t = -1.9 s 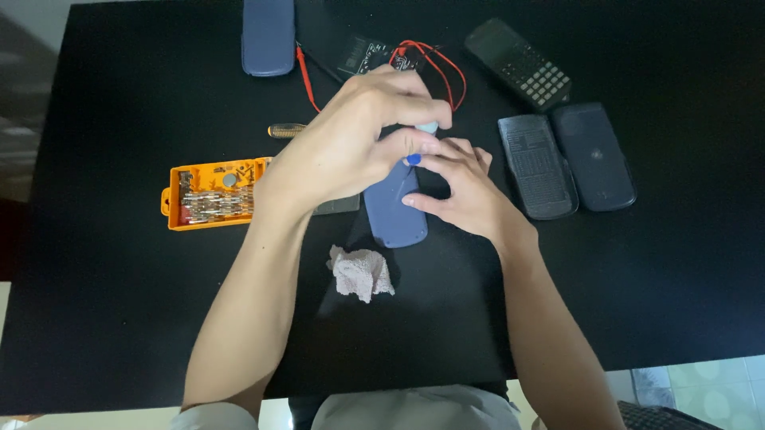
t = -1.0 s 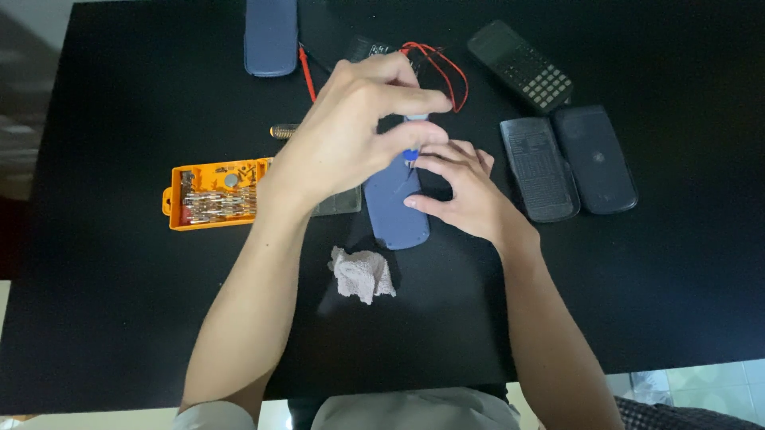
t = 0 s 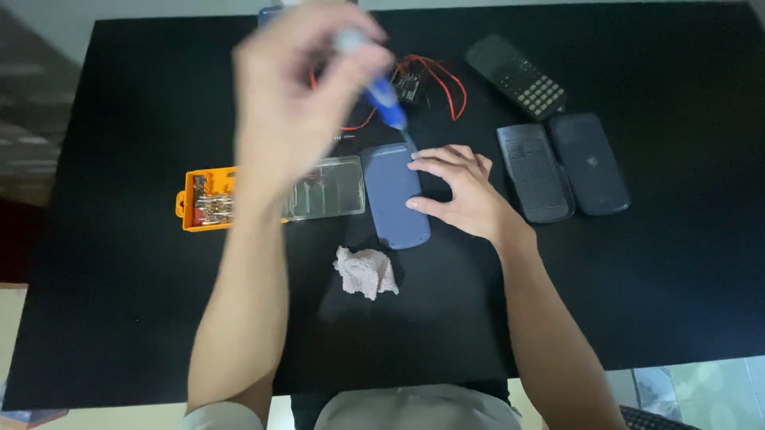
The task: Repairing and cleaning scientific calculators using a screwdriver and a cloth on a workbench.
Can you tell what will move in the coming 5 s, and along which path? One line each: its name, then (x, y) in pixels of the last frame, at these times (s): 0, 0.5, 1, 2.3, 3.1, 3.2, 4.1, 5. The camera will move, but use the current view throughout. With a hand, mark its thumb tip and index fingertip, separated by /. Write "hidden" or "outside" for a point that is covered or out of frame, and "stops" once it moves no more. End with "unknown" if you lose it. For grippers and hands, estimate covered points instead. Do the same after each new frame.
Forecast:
silver scientific calculator with blue back: (394, 196) (390, 198) (412, 191) (448, 256) (193, 113) (199, 120) (254, 102) (445, 198)
blue-handled screwdriver: (385, 100) (228, 171) (210, 171) (373, 189) (118, 162) (126, 164) (162, 139) (364, 139)
crumpled pale pink cloth: (366, 272) (366, 272) (366, 272) (366, 272) (355, 277) (354, 278) (397, 284) (397, 284)
calculator slide cover with printed label: (534, 173) (534, 173) (534, 173) (534, 173) (534, 173) (534, 173) (540, 174) (530, 220)
left hand: (380, 54)/(378, 38) (188, 107)/(225, 123) (166, 117)/(205, 126) (413, 191)/(429, 195) (126, 98)/(130, 109) (137, 107)/(141, 114) (189, 81)/(190, 82) (400, 140)/(405, 140)
right hand: (412, 204)/(408, 170) (375, 226)/(420, 159) (406, 225)/(447, 151) (472, 228)/(454, 216) (378, 290)/(358, 268) (377, 286)/(359, 270) (520, 222)/(548, 209) (414, 248)/(486, 186)

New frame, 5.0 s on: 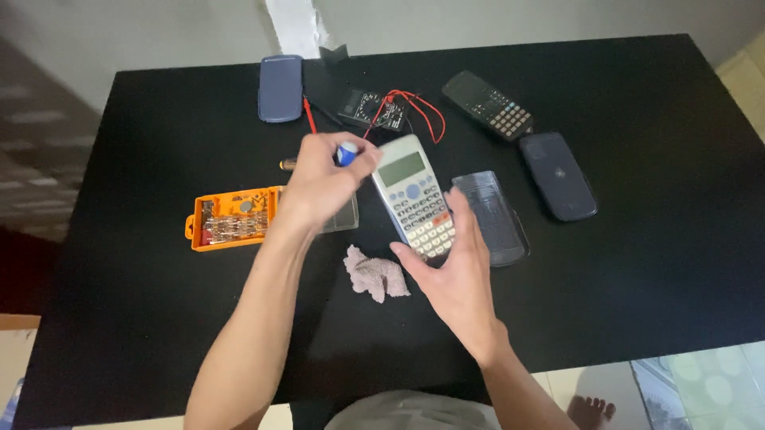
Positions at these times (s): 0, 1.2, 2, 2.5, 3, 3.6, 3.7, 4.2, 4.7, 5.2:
silver scientific calculator with blue back: (414, 198) (349, 193) (332, 210) (321, 203) (327, 206) (336, 171) (332, 169) (354, 210) (374, 240) (446, 227)
blue-handled screwdriver: (345, 156) hidden hidden hidden hidden (310, 195) (311, 194) (316, 199) (317, 191) (319, 182)
calculator slide cover with printed label: (491, 217) (486, 211) (461, 222) (440, 234) (433, 245) (446, 232) (451, 237) (442, 240) (430, 242) (470, 218)
left hand: (376, 155)/(381, 156) (305, 154)/(341, 108) (283, 179)/(344, 119) (265, 175)/(325, 115) (274, 178)/(329, 116) (289, 132)/(336, 118) (285, 129)/(334, 118) (314, 164)/(369, 134) (323, 238)/(378, 150) (368, 211)/(381, 149)
right hand: (393, 248)/(453, 191) (462, 251)/(531, 205) (462, 254)/(480, 215) (472, 226)/(463, 221) (457, 243)/(463, 233) (481, 216)/(453, 219) (479, 218)/(456, 220) (494, 221)/(438, 213) (439, 235)/(391, 231) (497, 233)/(448, 215)

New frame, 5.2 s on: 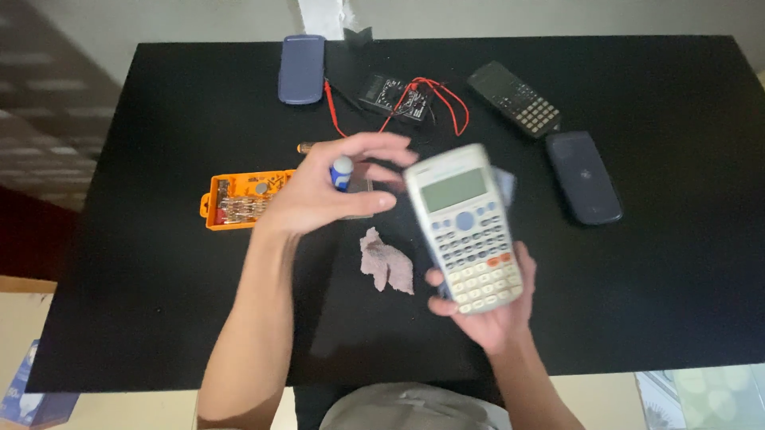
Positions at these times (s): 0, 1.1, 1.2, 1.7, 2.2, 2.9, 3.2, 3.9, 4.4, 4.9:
silver scientific calculator with blue back: (466, 229) (450, 240) (442, 237) (446, 237) (448, 236) (461, 236) (450, 239) (446, 227) (448, 231) (468, 228)
blue-handled screwdriver: (342, 177) (382, 235) (385, 240) hidden hidden (368, 203) (361, 206) (374, 180) (365, 239) (358, 287)
crumpled pale pink cloth: (386, 262) (430, 203) (465, 240) (431, 193) (416, 210) (395, 232) (395, 234) (413, 153) (433, 173) (402, 222)
calculator slide cover with printed label: (493, 221) (486, 223) (481, 223) (483, 223) (488, 221) (496, 221) (495, 224) (484, 214) (484, 216) (510, 213)
left hand: (391, 210)/(408, 145) (425, 205)/(433, 205) (453, 245)/(459, 247) (422, 190)/(432, 186) (447, 241)/(445, 244) (412, 190)/(414, 190) (416, 193)/(411, 209) (413, 156)/(403, 145) (419, 192)/(427, 176) (414, 318)/(444, 309)
right hand: (520, 239)/(470, 217) (490, 245)/(450, 225) (487, 242)/(450, 227) (485, 237)/(446, 225) (487, 238)/(454, 229) (502, 249)/(459, 225) (492, 245)/(457, 222) (462, 252)/(454, 208) (480, 229)/(442, 219) (507, 240)/(443, 222)

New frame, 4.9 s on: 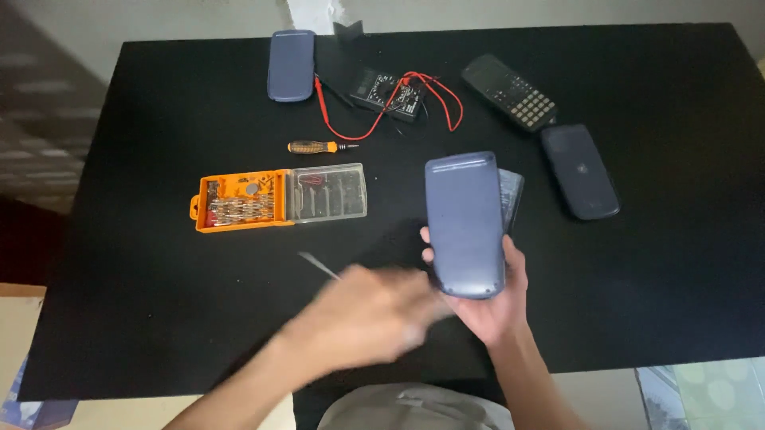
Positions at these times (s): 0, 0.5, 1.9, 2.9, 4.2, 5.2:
silver scientific calculator with blue back: (465, 225) (439, 232) (464, 225) (451, 244) (231, 129) (245, 132)
blue-handled screwdriver: (353, 287) (348, 215) (420, 193) (384, 223) (196, 188) (203, 193)
crumpled pale pink cloth: (386, 214) (350, 255) stops
calculator slide cover with printed label: (508, 209) (483, 218) (482, 246) (487, 269) hidden hidden
left hand: (411, 317)/(441, 308) (402, 219)/(392, 158) (485, 198)/(456, 152) (422, 213)/(419, 189) (185, 145)/(180, 145) (202, 151)/(190, 153)
right hand: (505, 236)/(440, 218) (452, 263)/(441, 220) (525, 244)/(447, 214) (516, 236)/(438, 225) (404, 290)/(394, 287) (410, 289)/(399, 290)

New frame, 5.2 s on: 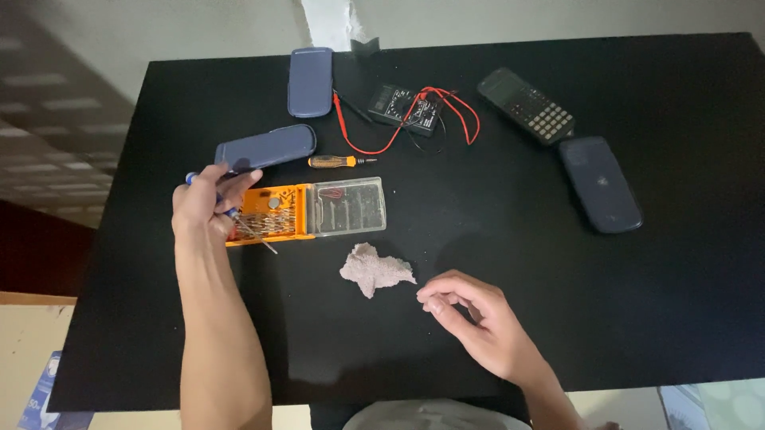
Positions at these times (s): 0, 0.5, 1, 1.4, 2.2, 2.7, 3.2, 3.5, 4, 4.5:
blue-handled screwdriver: (225, 208) (228, 206) (224, 205) (221, 204) (229, 203) (188, 153) (217, 142) (211, 143) (208, 141) (213, 106)
left hand: (225, 167)/(212, 169) (225, 168)/(222, 162) (221, 164)/(224, 160) (222, 162)/(226, 162) (227, 160)/(211, 159) (210, 133)/(197, 139) (232, 141)/(221, 137) (223, 143)/(210, 135) (230, 142)/(219, 143) (247, 89)/(250, 102)
right hand: (431, 305)/(419, 305) (430, 306)/(421, 305) (430, 309)/(419, 305) (429, 310)/(417, 305) (431, 310)/(420, 306) (362, 210)/(348, 195) (304, 117)/(322, 129) (329, 89)/(326, 129) (315, 134)/(323, 121) (569, 185)/(628, 164)

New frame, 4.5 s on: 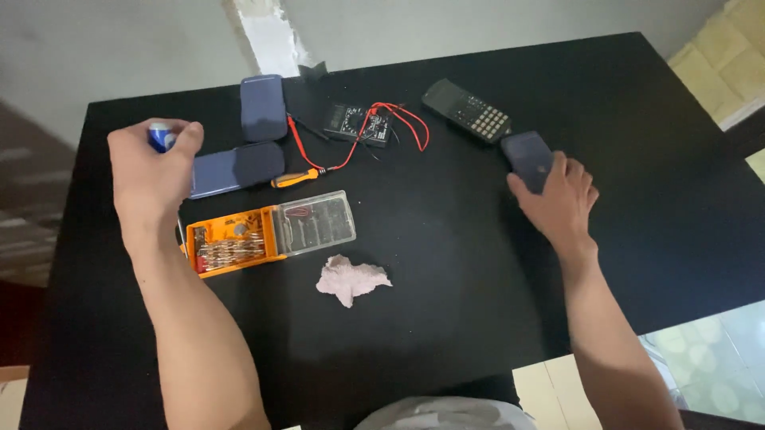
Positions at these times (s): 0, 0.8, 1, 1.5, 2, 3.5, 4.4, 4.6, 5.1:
blue-handled screwdriver: (163, 143) (188, 149) (188, 147) (184, 148) (240, 161) (441, 218) stops
crumpled pale pink cloth: (350, 279) (350, 279) (350, 279) (350, 279) (373, 286) (387, 293) (361, 325) (334, 274) (401, 214)
dark blue calculator with emblem on cover: (538, 171) (422, 233) (405, 241) (406, 251) stops
left hand: (196, 124)/(201, 136) (214, 138)/(207, 139) (216, 137)/(213, 140) (214, 137)/(210, 137) (262, 169)/(265, 155) (392, 318)/(361, 246) (368, 332)/(366, 315) (337, 290)/(324, 259) (378, 225)/(396, 212)
right hand: (512, 179)/(558, 154) (409, 261)/(452, 208) (389, 267)/(431, 218) (346, 293)/(351, 255) (403, 309)/(364, 280) (441, 323)/(386, 268) (431, 357)/(362, 291) (422, 309)/(424, 285) (397, 302)/(457, 250)

